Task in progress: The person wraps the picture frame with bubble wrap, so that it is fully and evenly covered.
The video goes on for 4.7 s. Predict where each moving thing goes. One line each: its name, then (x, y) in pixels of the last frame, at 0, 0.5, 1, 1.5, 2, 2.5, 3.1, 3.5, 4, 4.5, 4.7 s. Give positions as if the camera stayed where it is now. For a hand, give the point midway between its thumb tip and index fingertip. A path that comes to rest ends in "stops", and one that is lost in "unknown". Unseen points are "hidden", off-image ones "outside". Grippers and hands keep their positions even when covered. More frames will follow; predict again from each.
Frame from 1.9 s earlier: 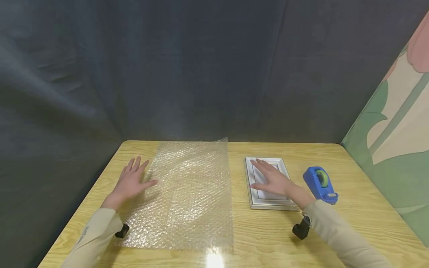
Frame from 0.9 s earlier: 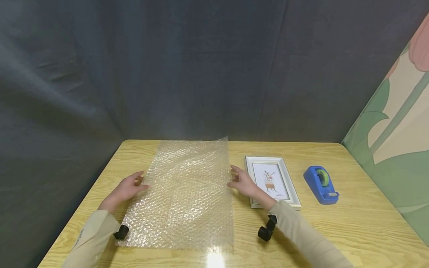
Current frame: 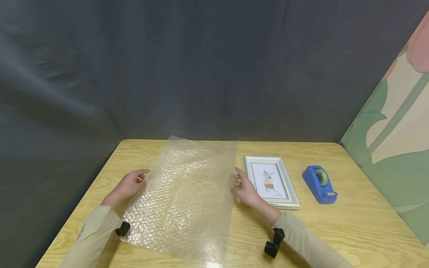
left hand: (153, 176) (159, 172) (151, 181) (140, 196) (144, 181) (133, 183) (155, 169) (220, 176) (256, 190) (258, 196) (258, 200)
right hand: (238, 178) (242, 189) (246, 183) (247, 178) (250, 186) (242, 189) (250, 184) (271, 175) (288, 177) (292, 184) (294, 188)

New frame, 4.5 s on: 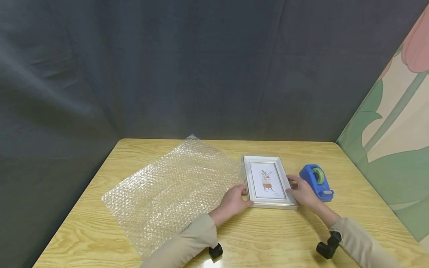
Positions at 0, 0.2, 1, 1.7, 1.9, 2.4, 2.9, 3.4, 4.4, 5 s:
white picture frame: (269, 182) (270, 185) (273, 192) (275, 193) (278, 193) (279, 186) (252, 176) (220, 169) (184, 179) (182, 184)
left hand: (256, 196) (257, 200) (259, 200) (260, 198) (261, 196) (259, 190) (234, 181) (204, 174) (168, 184) (168, 188)
right hand: (292, 184) (294, 187) (296, 190) (296, 191) (300, 190) (302, 183) (277, 176) (248, 170) (211, 178) (208, 183)

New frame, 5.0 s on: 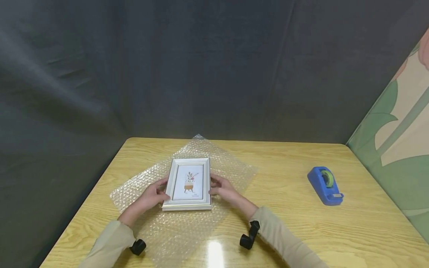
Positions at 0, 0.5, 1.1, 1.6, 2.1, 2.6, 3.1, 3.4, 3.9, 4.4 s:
clear bubble wrap sheet: (184, 194) (184, 194) (184, 194) (184, 194) (184, 194) (184, 194) (184, 195) (182, 193) (189, 191) (192, 190)
left hand: (174, 187) (175, 191) (174, 195) (177, 192) (177, 192) (177, 181) (178, 181) (177, 181) (183, 182) (171, 167)
right hand: (214, 184) (213, 188) (212, 195) (213, 193) (213, 192) (204, 216) (189, 243) (181, 237) (190, 212) (196, 183)

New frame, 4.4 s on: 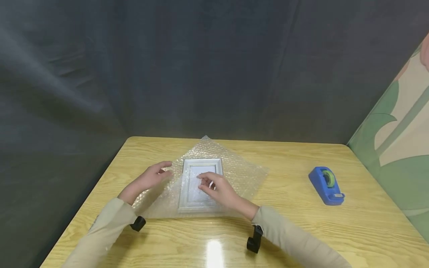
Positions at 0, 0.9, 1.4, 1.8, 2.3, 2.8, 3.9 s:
left hand: (176, 167) (189, 178) (191, 181) (191, 181) (195, 184) stops
right hand: (203, 183) (207, 181) (207, 179) (217, 182) (224, 187) (228, 162) (227, 147)

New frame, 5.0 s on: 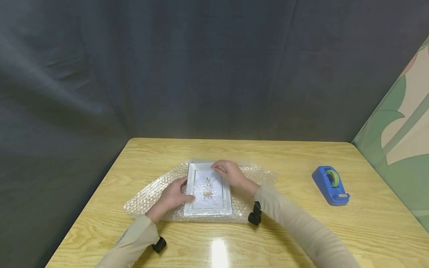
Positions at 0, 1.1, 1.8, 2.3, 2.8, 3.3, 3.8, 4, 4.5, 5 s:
left hand: (196, 186) (197, 185) (210, 186) stops
right hand: (217, 169) (217, 184) (216, 189) (220, 182) (266, 169) (274, 175) (275, 172) (273, 176) (266, 176) (247, 168)

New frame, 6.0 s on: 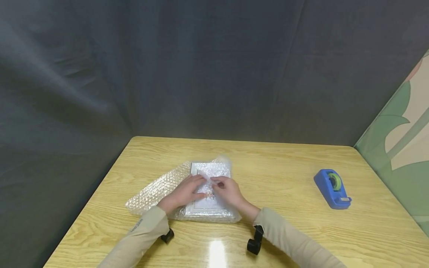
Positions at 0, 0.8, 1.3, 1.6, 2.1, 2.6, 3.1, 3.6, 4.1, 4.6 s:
right hand: (216, 182) (213, 187) (223, 182) (230, 168) (220, 172) (220, 173) (223, 183) (218, 183) stops

